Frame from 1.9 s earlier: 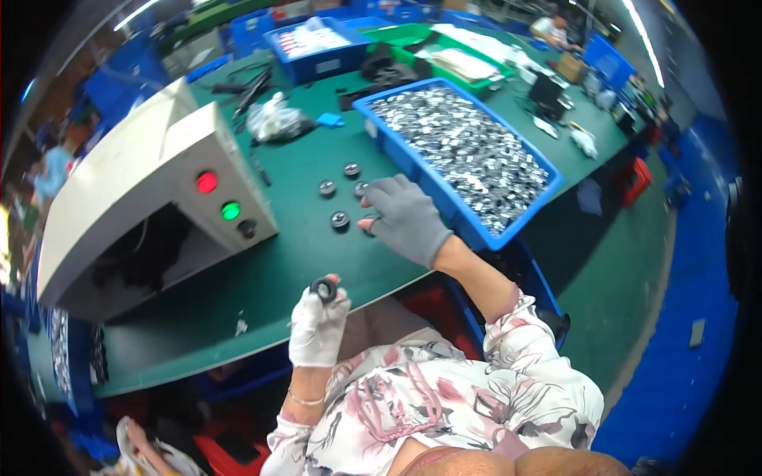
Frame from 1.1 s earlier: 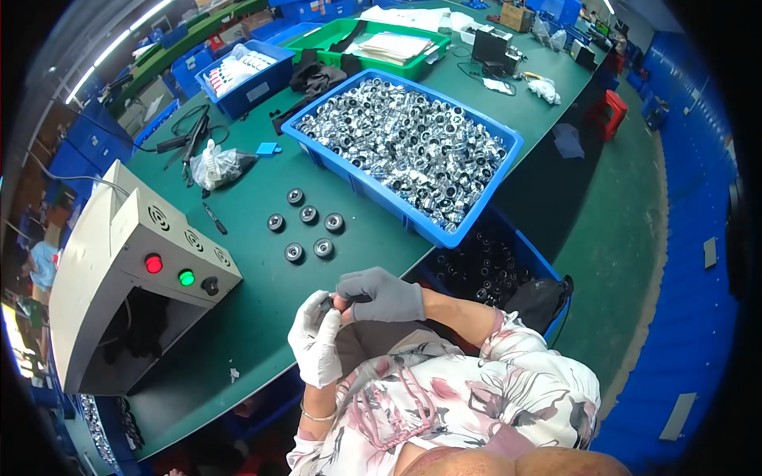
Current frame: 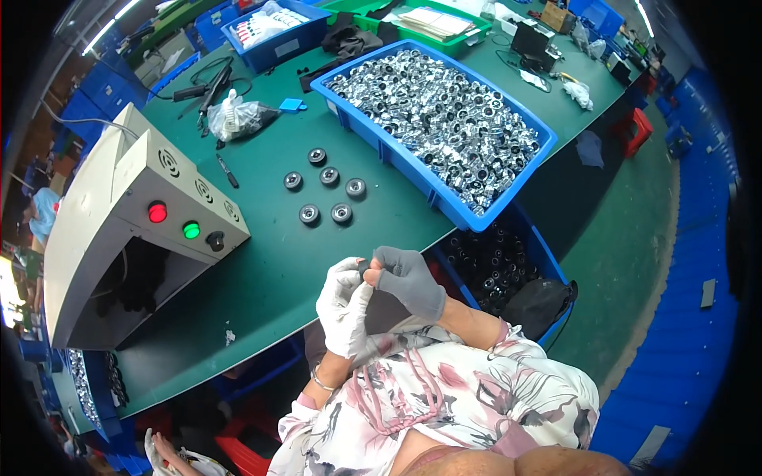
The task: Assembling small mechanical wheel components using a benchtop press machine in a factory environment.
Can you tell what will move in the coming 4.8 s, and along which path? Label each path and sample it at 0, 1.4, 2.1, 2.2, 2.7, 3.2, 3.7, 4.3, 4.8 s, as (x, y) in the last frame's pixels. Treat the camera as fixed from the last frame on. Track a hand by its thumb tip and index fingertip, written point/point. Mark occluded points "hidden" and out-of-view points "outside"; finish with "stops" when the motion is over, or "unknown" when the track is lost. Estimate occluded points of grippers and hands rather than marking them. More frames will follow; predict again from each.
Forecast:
black rubber tire: (363, 268) (382, 233) (387, 240) (384, 246) (381, 260) (360, 280) (360, 261) (365, 261) (368, 255)
chrome wheel hub: hidden (424, 206) hidden hidden hidden hidden hidden hidden (369, 258)
left hand: (374, 284)/(364, 282) (377, 240)/(384, 229) (403, 250)/(394, 233) (395, 251)/(387, 235) (385, 271)/(375, 251) (368, 284)/(357, 275) (365, 267)/(352, 258) (373, 263)/(360, 257) (375, 258)/(363, 246)
right hand: (367, 276)/(374, 280) (434, 203)/(428, 192) (416, 252)/(397, 238) (410, 254)/(392, 233) (390, 270)/(386, 252) (375, 289)/(377, 272) (372, 269)/(369, 250) (379, 271)/(374, 256) (384, 258)/(375, 245)

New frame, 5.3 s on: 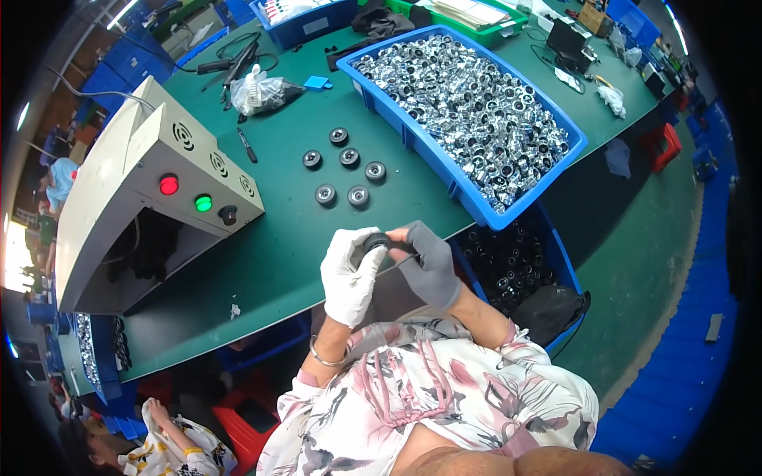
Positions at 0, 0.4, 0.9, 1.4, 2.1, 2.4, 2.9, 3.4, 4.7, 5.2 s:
black rubber tire: (376, 244) (371, 237) (374, 236) (381, 234) (389, 218) (384, 220) (386, 228) (391, 241) (382, 231) (294, 185)
chrome wheel hub: hidden hidden hidden hidden hidden hidden hidden (390, 238) (384, 231) (354, 210)
left hand: (376, 245)/(371, 232) (377, 243)/(372, 226) (378, 243)/(372, 224) (380, 237)/(375, 221) (392, 226)/(384, 215) (387, 226)/(381, 213) (384, 231)/(381, 210) (382, 232)/(380, 210) (369, 230)/(383, 219) (301, 193)/(291, 171)
right hand: (397, 250)/(393, 233) (393, 244)/(383, 225) (391, 241)/(385, 226) (400, 240)/(389, 219) (404, 236)/(401, 211) (402, 239)/(399, 213) (397, 248)/(387, 214) (390, 256)/(388, 225) (393, 247)/(390, 207) (496, 128)/(496, 117)

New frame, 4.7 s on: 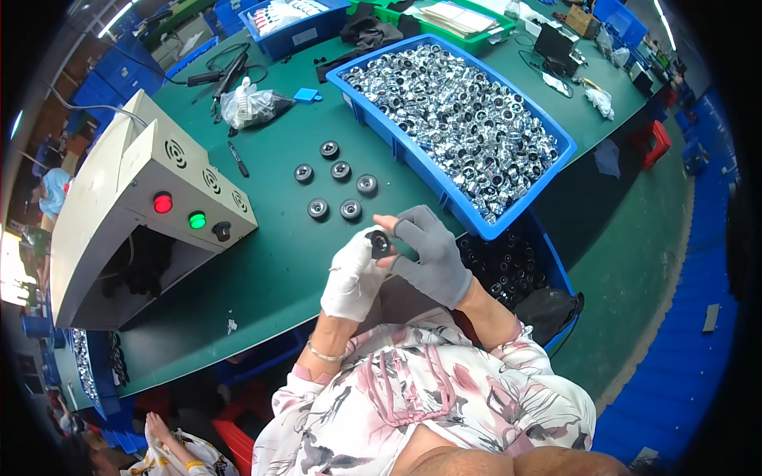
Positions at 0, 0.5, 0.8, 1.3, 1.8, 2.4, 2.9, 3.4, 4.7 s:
black rubber tire: (377, 244) (288, 198) (293, 197) (302, 195) stops
chrome wheel hub: (379, 243) (348, 223) (330, 212) (301, 194) stops
black rubber tire: hidden hidden hidden hidden hidden (225, 282) (336, 263) (347, 264) (357, 263)
chrome wheel hub: hidden hidden hidden hidden (407, 203) (368, 239) hidden hidden hidden
left hand: (364, 243)/(378, 231) (295, 205)/(285, 184) (307, 185)/(300, 165) (311, 208)/(297, 191) (174, 253)/(165, 243) (219, 288)/(212, 271) (336, 272)/(329, 250) (343, 272)/(350, 262) (363, 283)/(359, 251)
right hand: (388, 260)/(384, 221) (487, 139)/(487, 128) (476, 125)/(477, 119) (481, 129)/(488, 123) (419, 205)/(409, 187) (370, 250)/(363, 229) (352, 281)/(350, 270) (355, 282)/(365, 270) (359, 270)/(371, 271)

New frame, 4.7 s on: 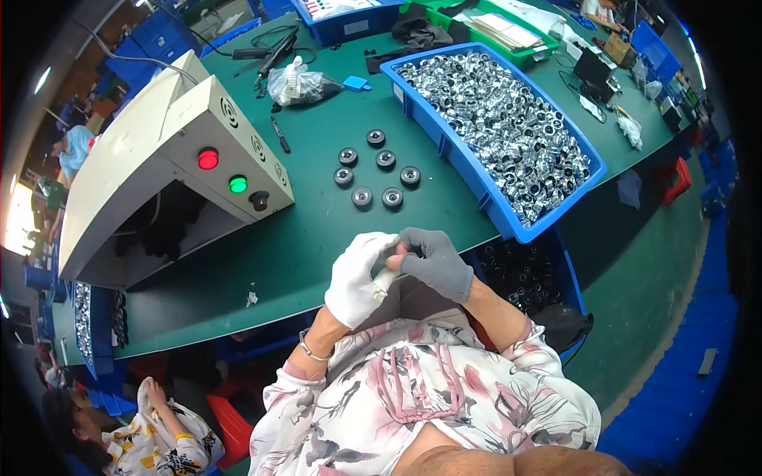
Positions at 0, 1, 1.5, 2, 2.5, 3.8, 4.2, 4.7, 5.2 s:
black rubber tire: (391, 251) (383, 229) (397, 233) (392, 233) (393, 239) (386, 257) (383, 248) (381, 252) (379, 244)
chrome wheel hub: hidden (415, 223) (398, 234) (398, 241) (399, 248) hidden (382, 250) stops
left hand: (393, 272)/(396, 238) (372, 228)/(383, 225) (381, 228)/(397, 228) (394, 241)/(399, 232) (394, 250)/(397, 232) (394, 265)/(380, 252) (389, 254)/(382, 235) (393, 258)/(382, 247) (379, 248)/(374, 233)
right hand: (392, 258)/(403, 261) (416, 234)/(408, 212) (406, 242)/(403, 223) (410, 246)/(414, 237) (407, 252)/(415, 239) (393, 271)/(399, 252) (396, 249)/(396, 235) (403, 259)/(394, 245) (397, 251)/(390, 234)

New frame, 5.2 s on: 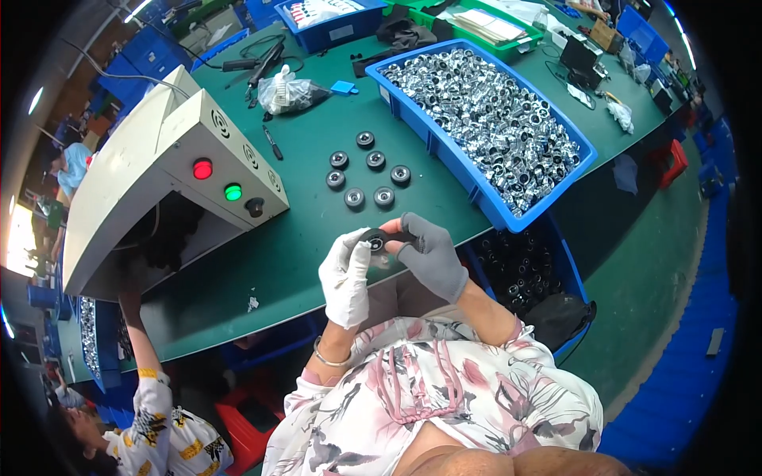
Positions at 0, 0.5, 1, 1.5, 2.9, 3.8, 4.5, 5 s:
black rubber tire: (374, 242) (373, 246) (373, 242) (377, 247) (400, 242) (409, 227) (431, 199) (420, 199)
chrome wheel hub: (375, 244) (375, 245) (374, 246) (377, 248) (398, 242) (412, 228) (429, 199) (420, 199)
left hand: (374, 245)/(369, 231) (377, 253)/(369, 240) (369, 252)/(368, 236) (358, 249)/(369, 243) (415, 250)/(394, 231) (391, 255)/(388, 232) (206, 217)/(203, 204) (191, 219)/(186, 216)
right hand: (391, 248)/(384, 232) (392, 254)/(382, 238) (387, 241)/(377, 232) (376, 264)/(372, 228) (402, 253)/(397, 228) (408, 245)/(404, 215) (427, 207)/(431, 194) (515, 116)/(517, 113)

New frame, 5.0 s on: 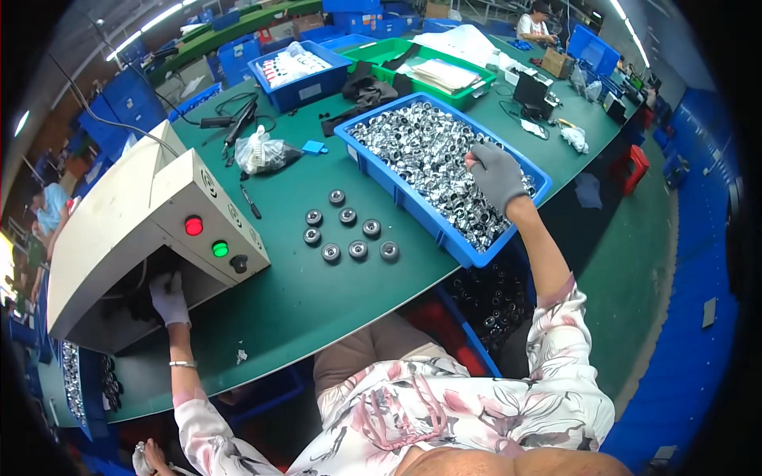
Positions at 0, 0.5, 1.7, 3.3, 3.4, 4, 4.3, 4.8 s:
black rubber tire: hidden (300, 300) (351, 292) (334, 280) (335, 279) (355, 276) (352, 274) (353, 284)
chrome wheel hub: hidden (448, 165) hidden (375, 266) (374, 266) (361, 275) (359, 281) (355, 291)
left hand: (174, 276)/(169, 273) (284, 307)/(295, 304) (348, 299)/(355, 292) (326, 283)/(327, 278) (324, 282)/(327, 278) (344, 278)/(355, 275) (351, 279)/(361, 275) (353, 290)/(355, 281)
right hand: (470, 160)/(471, 157) (452, 169)/(462, 164) (360, 305)/(362, 299) (373, 273)/(360, 263) (373, 275)/(358, 263) (365, 284)/(360, 267) (368, 283)/(365, 274) (361, 293)/(358, 274)

